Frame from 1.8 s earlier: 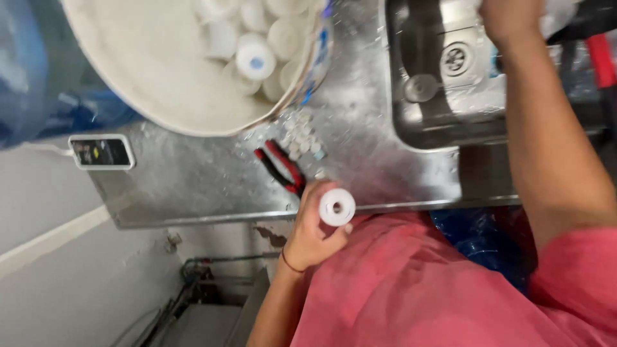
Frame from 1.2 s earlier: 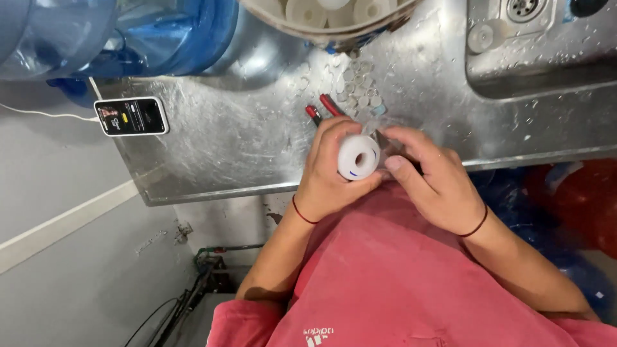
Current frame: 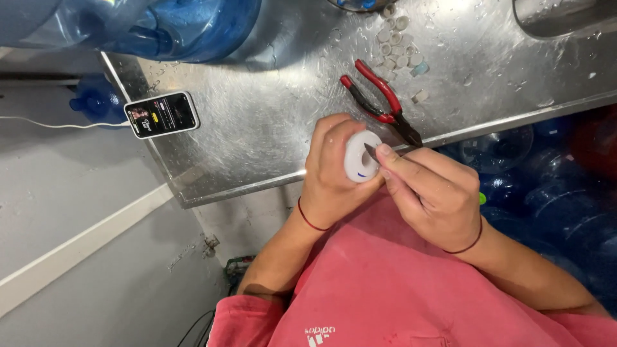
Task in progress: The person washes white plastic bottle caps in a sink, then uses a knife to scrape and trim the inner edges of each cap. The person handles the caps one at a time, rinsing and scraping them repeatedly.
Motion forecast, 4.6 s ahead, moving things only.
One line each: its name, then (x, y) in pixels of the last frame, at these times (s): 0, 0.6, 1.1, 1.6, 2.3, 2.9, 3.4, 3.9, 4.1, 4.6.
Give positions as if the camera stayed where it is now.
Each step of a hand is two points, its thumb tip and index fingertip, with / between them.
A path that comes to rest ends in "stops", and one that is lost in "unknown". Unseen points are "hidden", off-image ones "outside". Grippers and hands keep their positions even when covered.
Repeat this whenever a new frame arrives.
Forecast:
white plastic bottle cap: (362, 156) (370, 167) (375, 179) (380, 190) (380, 226) (384, 253) (382, 253) (383, 253) (384, 247) (382, 258)
green-handled knife: (373, 152) (383, 164) (379, 180) (380, 194) (393, 222) (384, 253) (384, 249) (384, 253) (387, 241) (380, 260)
left hand: (389, 152)/(361, 124) (391, 169)/(373, 132) (395, 184)/(383, 147) (398, 203)/(396, 165) (399, 257)/(398, 200) (410, 278)/(396, 234) (408, 278)/(391, 234) (405, 279)/(393, 237) (407, 274)/(389, 233) (402, 287)/(393, 248)
right hand: (385, 162)/(375, 152) (393, 174)/(385, 165) (394, 185)/(383, 181) (397, 200)/(385, 195) (405, 233)/(398, 214) (403, 261)/(391, 252) (404, 259)/(391, 245) (403, 257)/(391, 248) (405, 250)/(393, 238) (398, 260)/(387, 253)

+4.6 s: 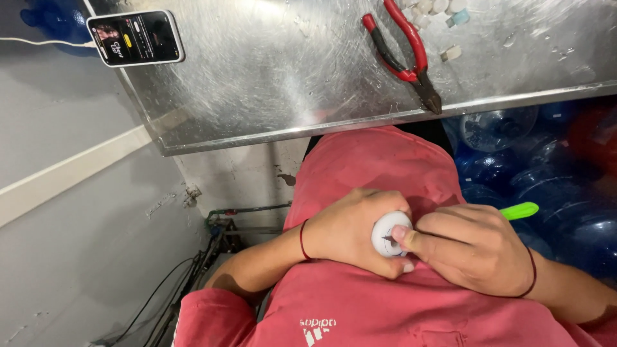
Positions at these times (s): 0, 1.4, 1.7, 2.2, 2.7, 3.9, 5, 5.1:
white plastic bottle cap: (390, 234) (382, 199) (332, 187) (282, 257) (260, 207) (300, 98) (191, 229) (193, 227)
green-handled knife: (390, 238) (411, 206) (398, 181) (317, 188) (298, 157) (314, 102) (210, 240) (213, 240)
left hand: (408, 267)/(404, 225) (395, 220)/(375, 188) (365, 207)/(323, 169) (305, 254)/(262, 241) (272, 226)/(247, 186) (314, 110)/(299, 80) (199, 253)/(210, 204) (198, 253)/(205, 210)
right hand: (411, 240)/(399, 232) (392, 207)/(393, 208) (370, 196)/(388, 195) (327, 190)/(312, 185) (304, 164)/(298, 151) (311, 110)/(312, 92) (213, 251)/(213, 229) (211, 256)/(214, 237)

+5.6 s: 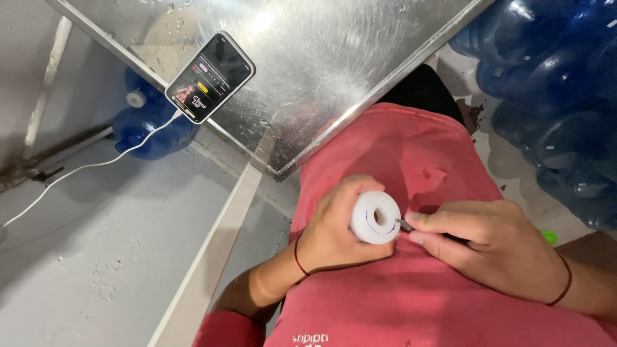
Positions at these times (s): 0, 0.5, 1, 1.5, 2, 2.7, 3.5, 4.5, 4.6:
white plastic bottle cap: (375, 217) (374, 224) (373, 223) (373, 224) (370, 223) (369, 218) (378, 212) (402, 207) (400, 210)
green-handled knife: (405, 225) (404, 229) (402, 229) (399, 237) (396, 232) (398, 225) (405, 234) (516, 127) (459, 209)
left hand: (391, 241)/(376, 189) (389, 245)/(378, 194) (387, 247)/(376, 195) (388, 245)/(376, 197) (386, 242)/(372, 195) (386, 234)/(368, 192) (393, 228)/(372, 182) (410, 227)/(412, 177) (414, 230)/(412, 178)
right hand: (420, 240)/(410, 226) (418, 242)/(410, 228) (416, 243)/(408, 231) (411, 249)/(401, 236) (406, 245)/(401, 233) (406, 239)/(404, 226) (413, 247)/(409, 236) (503, 140)/(495, 130) (455, 213)/(442, 188)

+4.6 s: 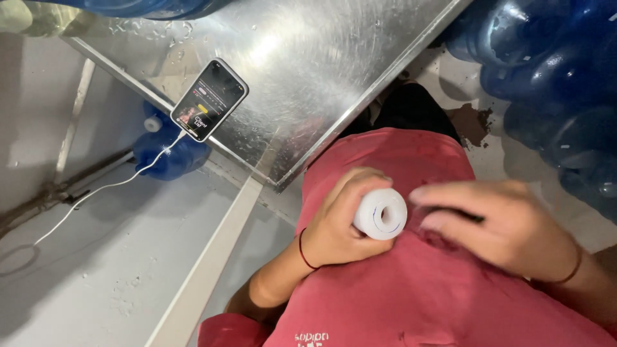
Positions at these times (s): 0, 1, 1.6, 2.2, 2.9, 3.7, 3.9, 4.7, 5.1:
white plastic bottle cap: (381, 214) (383, 245) (386, 243) (387, 249) (390, 249) (396, 240) (401, 238) (403, 223) (387, 224)
green-handled knife: (439, 211) (387, 234) (392, 230) (389, 239) (387, 257) (419, 249) (470, 279) (500, 202) (403, 218)
left hand: (397, 233)/(388, 182) (410, 268)/(397, 222) (414, 259)/(399, 217) (406, 272)/(403, 231) (404, 277)/(411, 235) (410, 272)/(415, 227) (409, 273)/(418, 223) (410, 253)/(425, 196) (419, 261)/(409, 201)
right hand: (435, 215)/(421, 192) (409, 240)/(393, 228) (410, 245)/(395, 226) (411, 244)/(393, 235) (404, 254)/(397, 254) (409, 238)/(415, 244) (450, 263)/(459, 277) (468, 194)/(459, 178) (408, 231)/(407, 212)

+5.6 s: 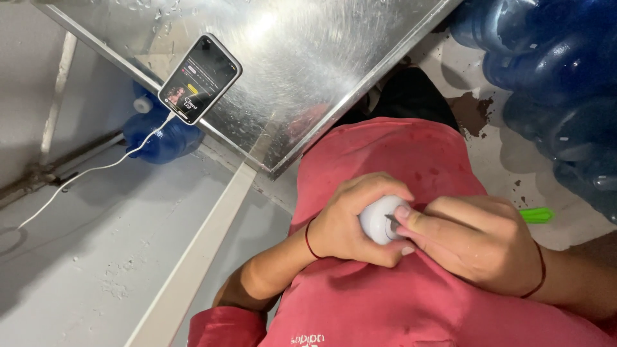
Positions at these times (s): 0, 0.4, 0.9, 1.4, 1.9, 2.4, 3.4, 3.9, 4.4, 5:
white plastic bottle cap: (384, 220) (386, 214) (388, 218) (388, 215) (389, 223) (397, 230) (392, 198) (383, 201) (381, 197) (383, 208)
green-handled knife: (393, 220) (401, 207) (394, 220) (401, 209) (401, 217) (403, 233) (415, 193) (398, 193) (390, 189) (389, 200)
left hand: (412, 246)/(410, 200) (417, 244)/(409, 191) (414, 247)/(412, 199) (421, 241)/(409, 194) (413, 255)/(411, 207) (414, 267)/(424, 211) (394, 224)/(387, 167) (404, 212)/(384, 172) (396, 202)/(377, 170) (405, 221)/(387, 186)
right hand: (406, 223)/(403, 213) (407, 218)/(411, 203) (412, 227)/(409, 219) (410, 218)/(412, 208) (417, 224)/(410, 212) (414, 229)/(416, 221) (426, 208)/(420, 186) (408, 203)/(404, 187) (404, 201)/(394, 182) (404, 213)/(396, 193)

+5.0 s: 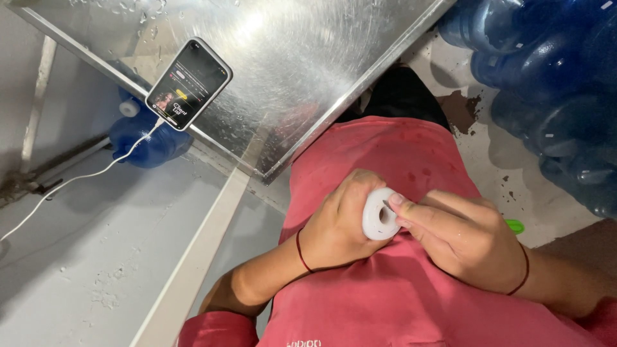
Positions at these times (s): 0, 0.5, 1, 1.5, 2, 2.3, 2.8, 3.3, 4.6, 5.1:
white plastic bottle cap: (382, 214) (390, 213) (392, 219) (394, 214) (396, 224) (407, 228) (466, 207) (569, 228) (616, 248) (607, 242)
green-handled knife: (389, 205) (401, 204) (396, 213) (404, 208) (395, 227) (437, 235) outside (584, 219) outside (616, 236)
left hand: (404, 226)/(385, 191) (411, 225)/(388, 188) (411, 227)/(395, 197) (415, 224)/(396, 192) (414, 235)/(402, 202) (421, 248)/(418, 211) (469, 236)/(478, 187) (611, 264)/(589, 197) outside outside
right hand: (404, 218)/(395, 199) (411, 214)/(407, 198) (415, 217)/(403, 204) (413, 216)/(411, 202) (416, 223)/(400, 224) (421, 242)/(421, 239) (599, 293)/(609, 275) (603, 232)/(590, 211) outside outside

